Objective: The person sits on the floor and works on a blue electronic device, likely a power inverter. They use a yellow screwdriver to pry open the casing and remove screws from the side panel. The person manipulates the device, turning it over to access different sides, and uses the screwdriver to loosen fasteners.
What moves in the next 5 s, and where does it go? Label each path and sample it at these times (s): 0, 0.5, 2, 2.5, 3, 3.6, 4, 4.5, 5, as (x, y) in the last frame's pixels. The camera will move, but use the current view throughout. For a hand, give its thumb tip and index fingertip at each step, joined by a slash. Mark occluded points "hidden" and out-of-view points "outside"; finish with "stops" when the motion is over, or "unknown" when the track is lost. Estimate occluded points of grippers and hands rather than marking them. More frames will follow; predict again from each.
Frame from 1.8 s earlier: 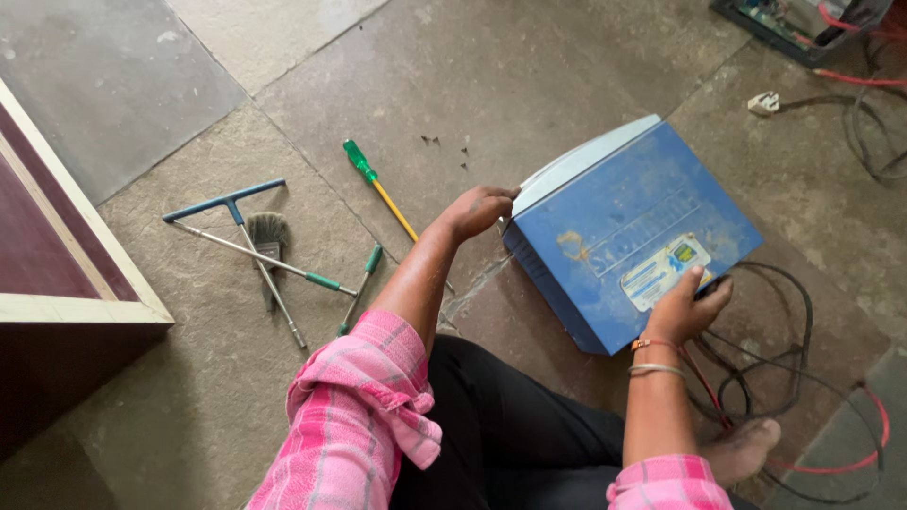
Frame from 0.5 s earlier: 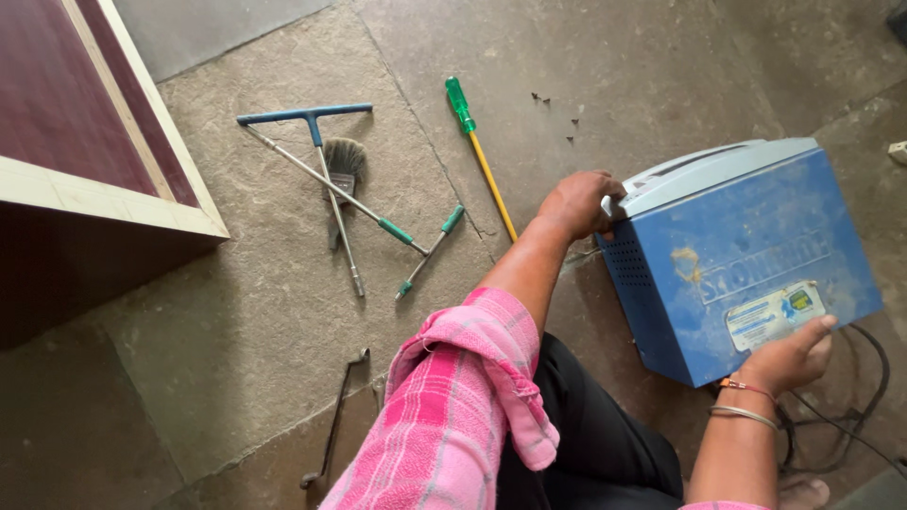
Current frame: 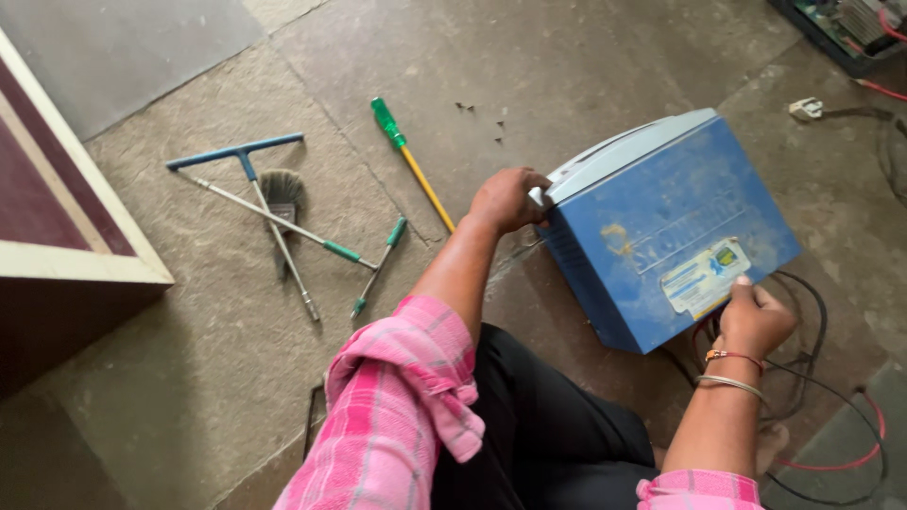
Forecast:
blue power inverter: (663, 229) (663, 222) (687, 250) (668, 254) (631, 248) (612, 251) (616, 250) (631, 252) (647, 259)
left hand: (544, 225)/(550, 186) (579, 214)/(554, 167) (751, 177)/(717, 176) (753, 186)/(723, 185) (753, 200)/(722, 195) (714, 232)/(710, 211) (712, 232)/(714, 212) (734, 236)/(742, 190) (746, 207)/(725, 201)
right hand: (742, 274)/(738, 282) (789, 229)/(795, 239) (732, 312)/(753, 287) (746, 245)/(731, 238) (722, 232)/(691, 250) (720, 234)/(686, 249) (722, 233)/(693, 252) (735, 239)/(713, 242) (730, 261)/(770, 242)

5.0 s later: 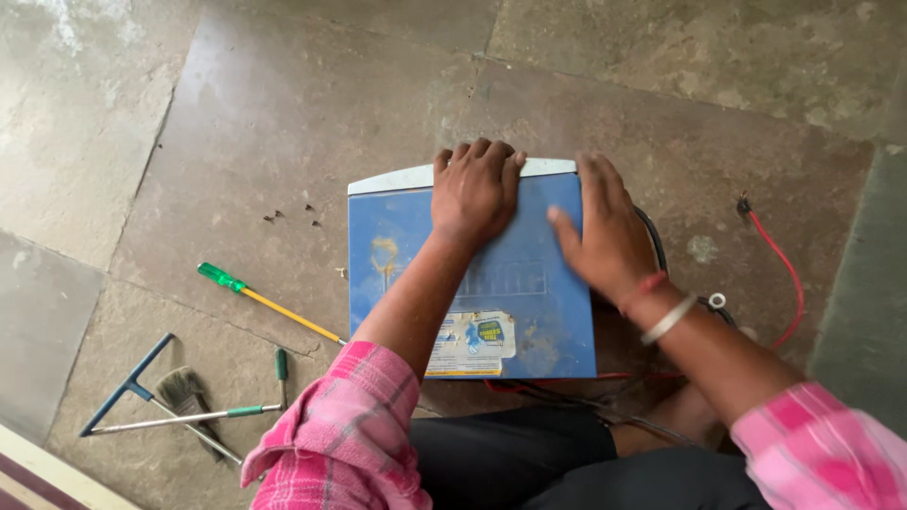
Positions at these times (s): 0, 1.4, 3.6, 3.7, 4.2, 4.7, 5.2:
blue power inverter: (472, 269) (461, 264) (536, 289) (535, 279) (468, 220) (462, 221) (465, 228)
left hand: (518, 157)/(509, 155) (544, 177)/(539, 151) unknown
right hand: (549, 212)/(580, 159) (587, 348)/(559, 281) (605, 322)/(576, 287) (612, 295)/(581, 262) (587, 258)/(568, 222) (566, 282)/(566, 226) (563, 300)/(561, 226)

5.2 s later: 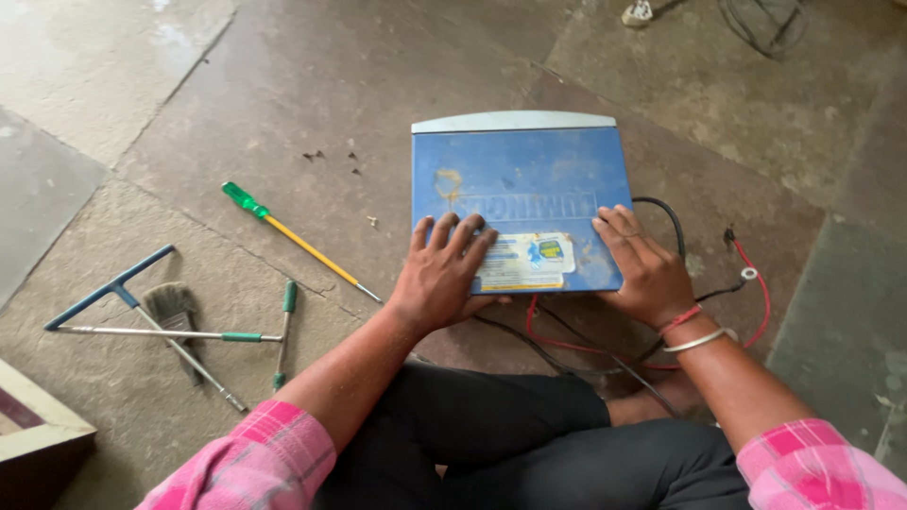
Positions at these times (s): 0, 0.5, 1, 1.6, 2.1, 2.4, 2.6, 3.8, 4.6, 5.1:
blue power inverter: (520, 203) (525, 208) (521, 202) (521, 202) (521, 202) (521, 202) (521, 202) (521, 202) (491, 191) (525, 202)
yellow screwdriver shaft: (312, 251) (312, 251) (312, 251) (321, 247) (321, 246) (607, 502) outside (788, 245) (688, 145) (739, 188)
green screwdriver handle: (245, 200) (245, 200) (245, 200) (269, 195) (268, 177) (544, 228) (446, 364) (329, 249) stops
black inverter cable: (679, 241) (679, 241) (672, 289) (720, 266) (681, 283) stops
left hand: (505, 300)/(489, 227) (502, 315)/(498, 232) (311, 223)/(307, 213) (378, 277)/(362, 275) (359, 278)/(356, 243) outside/(603, 488) (352, 472)/(424, 331) (390, 191)/(376, 161) (481, 126)/(453, 101) (495, 123)/(470, 96)
right hand: (582, 281)/(600, 218) (589, 305)/(603, 215) (615, 387)/(605, 361) (685, 332)/(690, 323) (648, 374)/(641, 334) (575, 375)/(544, 309) outside/(564, 460) (699, 189)/(667, 188) (632, 86)/(633, 98) (743, 206)/(758, 220)

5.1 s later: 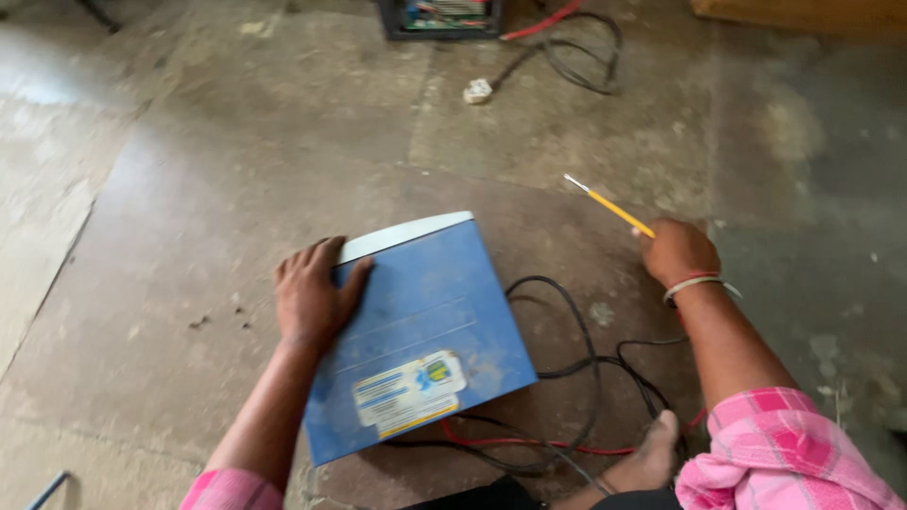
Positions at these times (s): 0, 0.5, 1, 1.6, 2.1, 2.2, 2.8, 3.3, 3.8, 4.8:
blue power inverter: (414, 336) (433, 296) (487, 286) (450, 300) (443, 302) (441, 305) (415, 328) (407, 351) (451, 404) (430, 359)
left hand: (367, 260)/(338, 238) (471, 233)/(434, 197) (498, 261)/(486, 221) (500, 258)/(493, 224) (499, 252)/(492, 228) (502, 249)/(492, 228) (489, 243)/(467, 226) (339, 454)/(302, 366) outside/(338, 404) (410, 492)/(346, 370)
right hand: (632, 234)/(651, 240) (555, 259)/(563, 235) (596, 350)/(587, 332) (510, 429)/(507, 339) (495, 441)/(503, 330) (493, 442)/(502, 333) (503, 436)/(500, 328) (482, 315)/(479, 277) (388, 298)/(393, 267) (394, 268)/(397, 247)

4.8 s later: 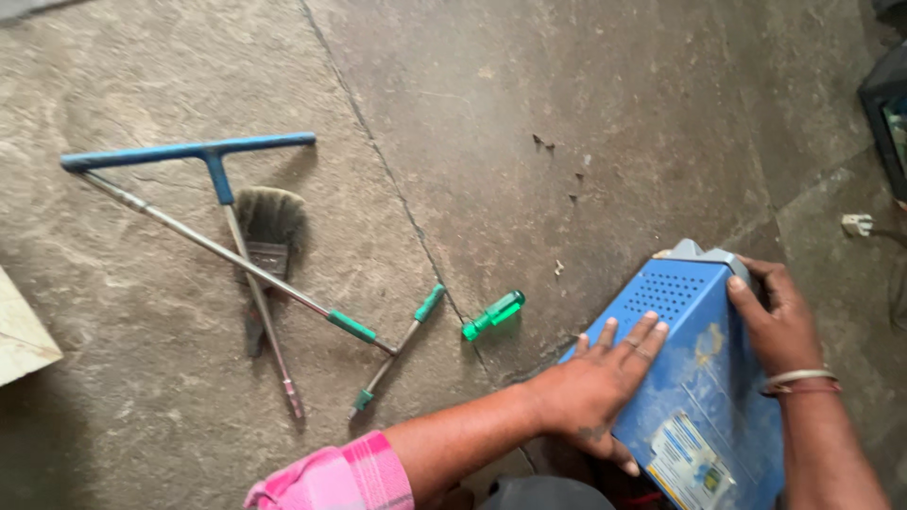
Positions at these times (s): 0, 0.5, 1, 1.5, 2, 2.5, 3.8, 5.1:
blue power inverter: (687, 375) (703, 386) (695, 390) (712, 373) (717, 353) (724, 334) (781, 365) (892, 446)
left hand: (631, 475)/(660, 325) (614, 458)/(589, 342) (580, 411)/(577, 372) (593, 402)/(584, 365) (607, 407)/(603, 375) (665, 308)/(696, 214) (680, 343)/(694, 240) (793, 448)/outside
right hand: (733, 280)/(738, 261) (743, 262)/(749, 269) (744, 273)/(762, 269) (733, 493)/(765, 485) (779, 418)/(760, 423) (834, 366)/(817, 373) (698, 429)/(802, 448) outside

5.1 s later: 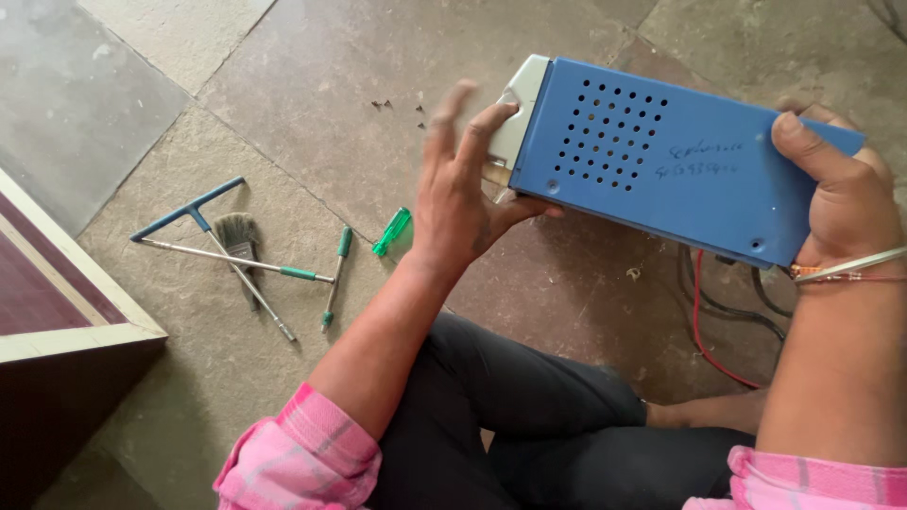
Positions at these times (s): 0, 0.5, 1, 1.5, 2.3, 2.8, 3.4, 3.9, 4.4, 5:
blue power inverter: (666, 159) (661, 140) (634, 138) (630, 123) (625, 123) (627, 122) (640, 140) (644, 145) (657, 157) (578, 150)
left hand: (556, 212)/(503, 101) (563, 208)/(507, 80) (559, 205)/(504, 73) (566, 195)/(500, 68) (557, 193)/(492, 61) (559, 193)/(489, 59) (556, 202)/(488, 55) (508, 191)/(536, 10) (523, 209)/(499, 37) (491, 179)/(460, 178)
right hand: (786, 126)/(781, 112) (781, 94)/(817, 58) (796, 84)/(781, 76) (793, 76)/(777, 93) (769, 76)/(778, 86) (779, 75)/(786, 90) (782, 93)/(782, 108) (792, 103)/(792, 118) (801, 118)/(819, 121) (659, 184)/(695, 148)

